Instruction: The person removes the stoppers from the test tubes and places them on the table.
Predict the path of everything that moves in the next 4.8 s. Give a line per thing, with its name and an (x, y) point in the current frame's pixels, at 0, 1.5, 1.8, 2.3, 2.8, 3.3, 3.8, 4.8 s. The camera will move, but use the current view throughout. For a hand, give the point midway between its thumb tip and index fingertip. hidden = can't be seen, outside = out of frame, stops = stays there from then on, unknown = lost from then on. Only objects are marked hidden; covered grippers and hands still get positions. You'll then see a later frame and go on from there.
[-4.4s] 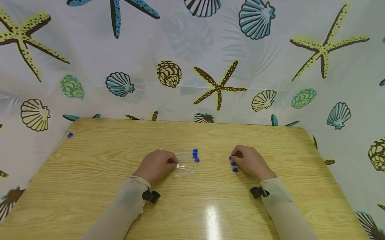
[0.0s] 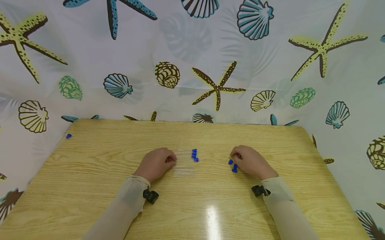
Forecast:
clear test tube: (185, 159) (193, 145) (196, 146) (199, 149) (202, 146) (202, 147) stops
blue stopper: (196, 159) (207, 144) (210, 145) (213, 148) (216, 146) (216, 147) stops
left hand: (168, 158) (174, 146) (176, 146) (179, 148) (182, 145) (182, 145) (183, 145) (184, 147)
right hand: (218, 153) (205, 143) (199, 144) (201, 148) (204, 145) (203, 146) (203, 149) (204, 149)

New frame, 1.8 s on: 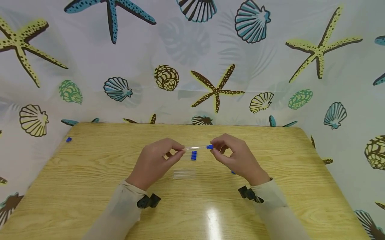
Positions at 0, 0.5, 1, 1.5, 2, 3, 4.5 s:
clear test tube: (196, 148) (199, 151) (202, 148) (202, 148) (202, 149) (203, 151) (204, 153)
blue stopper: (209, 147) (213, 150) (216, 148) (215, 148) (214, 150) (216, 151) (216, 153)
left hand: (176, 149) (179, 150) (181, 147) (182, 147) (183, 147) (184, 149) (185, 152)
right hand: (199, 146) (201, 150) (204, 147) (202, 148) (202, 151) (204, 151) (206, 153)

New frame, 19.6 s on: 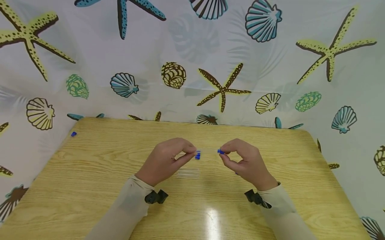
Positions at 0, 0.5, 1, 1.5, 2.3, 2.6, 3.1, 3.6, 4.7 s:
clear test tube: (207, 151) (208, 151) (208, 151) (204, 152) (192, 156) (190, 163) (188, 168) stops
blue stopper: (221, 151) (221, 151) (222, 150) (221, 153) (229, 150) (231, 152) (232, 156) (234, 159) (234, 160)
left hand: (186, 152) (186, 152) (187, 151) (184, 152) (175, 155) (174, 158) (172, 162) (172, 162) (167, 144)
right hand: (208, 150) (209, 150) (209, 149) (208, 151) (214, 148) (216, 150) (218, 153) (219, 155) (221, 156)

